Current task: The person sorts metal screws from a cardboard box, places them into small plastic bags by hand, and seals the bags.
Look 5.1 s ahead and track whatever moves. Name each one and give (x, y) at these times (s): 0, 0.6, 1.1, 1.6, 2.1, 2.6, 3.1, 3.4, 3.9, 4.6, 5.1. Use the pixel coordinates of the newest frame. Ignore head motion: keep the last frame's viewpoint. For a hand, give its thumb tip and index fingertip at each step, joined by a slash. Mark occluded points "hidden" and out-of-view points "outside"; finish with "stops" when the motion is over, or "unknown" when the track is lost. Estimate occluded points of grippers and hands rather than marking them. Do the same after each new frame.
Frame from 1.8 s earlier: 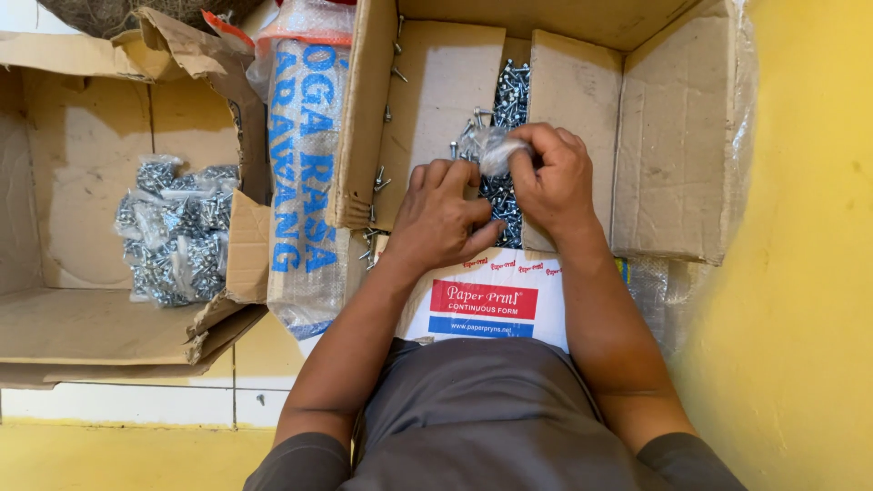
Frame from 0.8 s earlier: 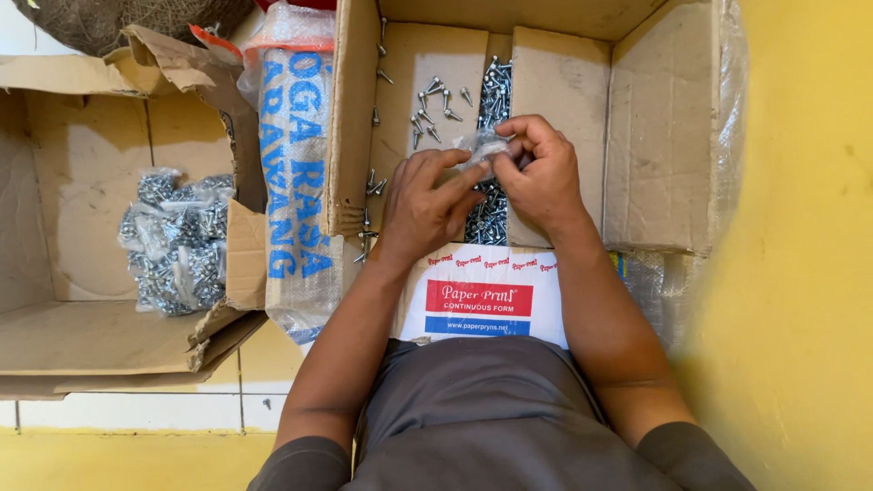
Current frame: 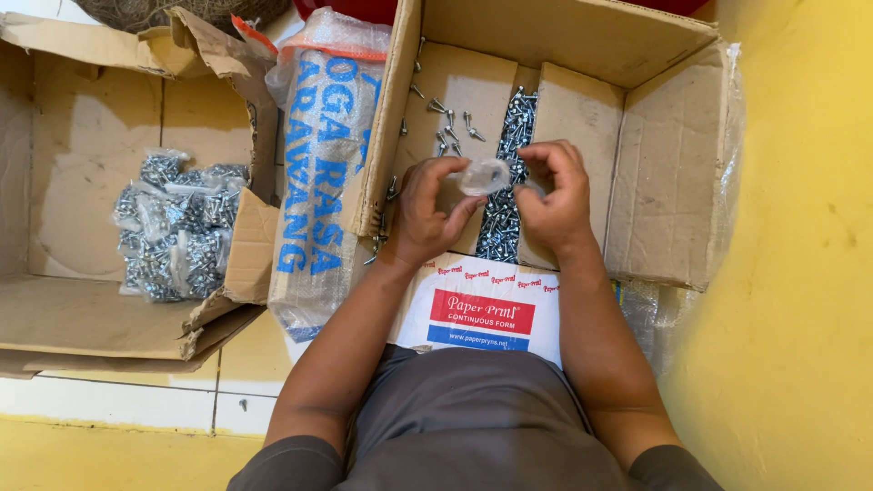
small clear plastic bag: (484, 177) (484, 182) (488, 179) (484, 185) (487, 185) (485, 186) (490, 190) (485, 195) (473, 182) (494, 210) (516, 219)
left hand: (477, 196)/(466, 165) (481, 200)/(466, 157) (484, 198)/(471, 162) (487, 204)/(477, 172) (487, 205)/(478, 172) (469, 198)/(473, 168) (474, 208)/(473, 200) (476, 210)/(473, 176) (477, 202)/(467, 164) (493, 222)/(494, 187) (514, 234)/(516, 203)
right hand: (520, 187)/(517, 154) (505, 191)/(515, 181) (525, 166)/(527, 159) (494, 180)/(501, 178) (496, 206)/(498, 190) (498, 201)/(493, 200) (517, 203)/(506, 168) (503, 190)/(501, 182) (500, 197)/(508, 162) (555, 246)/(558, 206) (569, 203)/(576, 183)

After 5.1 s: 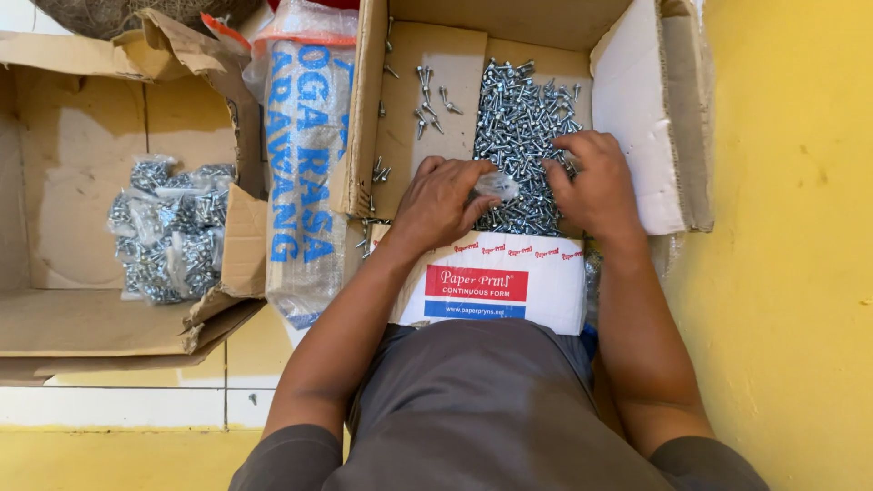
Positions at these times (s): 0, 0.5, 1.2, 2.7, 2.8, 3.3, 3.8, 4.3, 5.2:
small clear plastic bag: (496, 185) (505, 183) (506, 171) (533, 160) (534, 158) (530, 168) (516, 164) (512, 174) (501, 159)
Paper Print cardboard box of screws: (483, 135) (489, 135) (489, 135) (489, 135) (489, 135) (489, 135) (489, 135) (486, 131) (470, 113)
left hand: (495, 200)/(495, 169) (503, 202)/(505, 164) (507, 188)/(505, 147) (527, 176)/(538, 136) (526, 175)/(536, 134) (523, 187)/(529, 184) (496, 172)/(499, 157) (496, 179)/(495, 168) (482, 170)/(479, 163)
right hand: (549, 166)/(553, 146) (529, 187)/(531, 173) (545, 164)/(547, 156) (547, 159)/(555, 142) (546, 157)/(556, 138) (549, 156)/(546, 152) (552, 151)/(547, 151) (546, 166)/(547, 150) (535, 144)/(526, 137)

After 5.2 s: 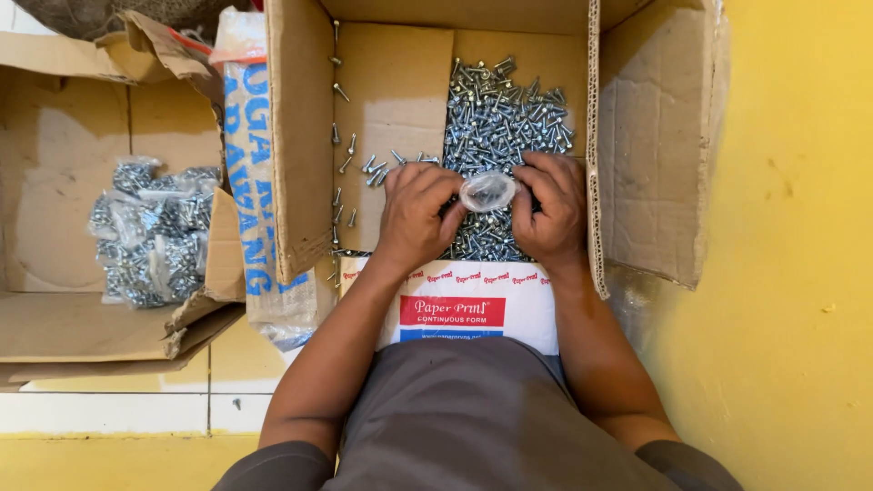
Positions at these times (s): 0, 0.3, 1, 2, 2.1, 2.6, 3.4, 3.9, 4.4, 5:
left hand: (468, 201)/(465, 194) (465, 207)/(462, 200) (464, 202)/(465, 192) (472, 208)/(473, 182) (471, 206)/(473, 183) (469, 205)/(472, 182) (471, 212)/(465, 180) (481, 216)/(480, 191) (469, 219)/(455, 161) (461, 201)/(453, 194)
right hand: (523, 179)/(513, 172) (520, 181)/(512, 174) (525, 180)/(514, 166) (517, 188)/(519, 177) (516, 191)/(522, 173) (515, 192)/(516, 172) (511, 202)/(510, 191) (496, 218)/(494, 216) (523, 205)/(521, 176) (521, 191)/(514, 175)

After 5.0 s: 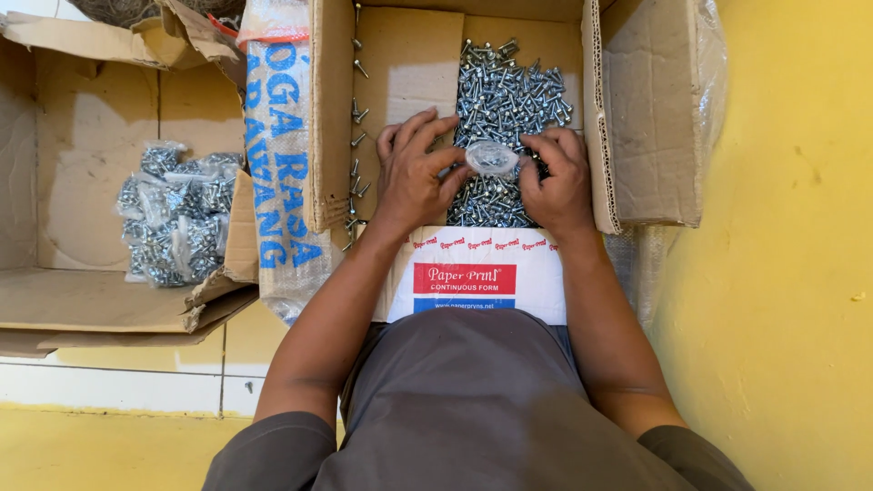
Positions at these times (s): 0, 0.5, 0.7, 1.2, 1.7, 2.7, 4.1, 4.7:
right hand: (528, 159)/(521, 143) (530, 148)/(527, 146) (531, 144)/(531, 142) (535, 167)/(541, 164) (580, 151)/(574, 165) (566, 135)/(565, 138) (505, 149)/(509, 133) (537, 149)/(531, 141)

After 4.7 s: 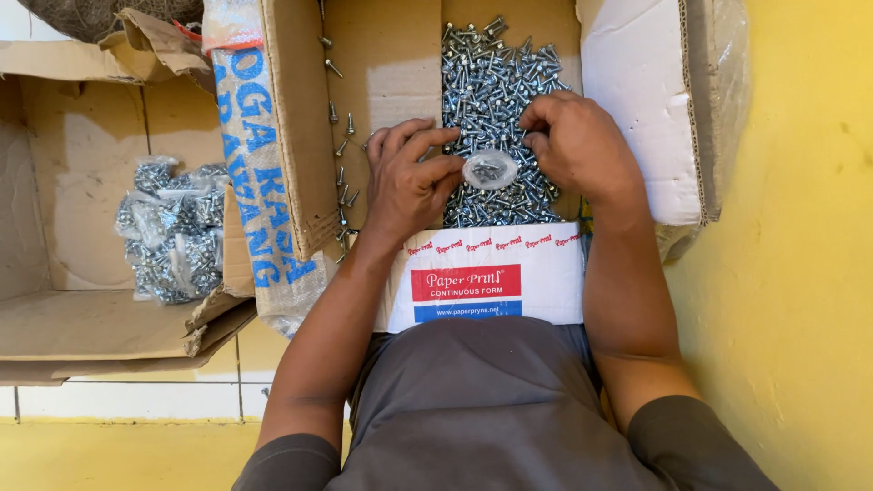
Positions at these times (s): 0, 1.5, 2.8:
right hand: (532, 137)/(525, 129) (507, 161)/(504, 145) (499, 160)/(495, 151)

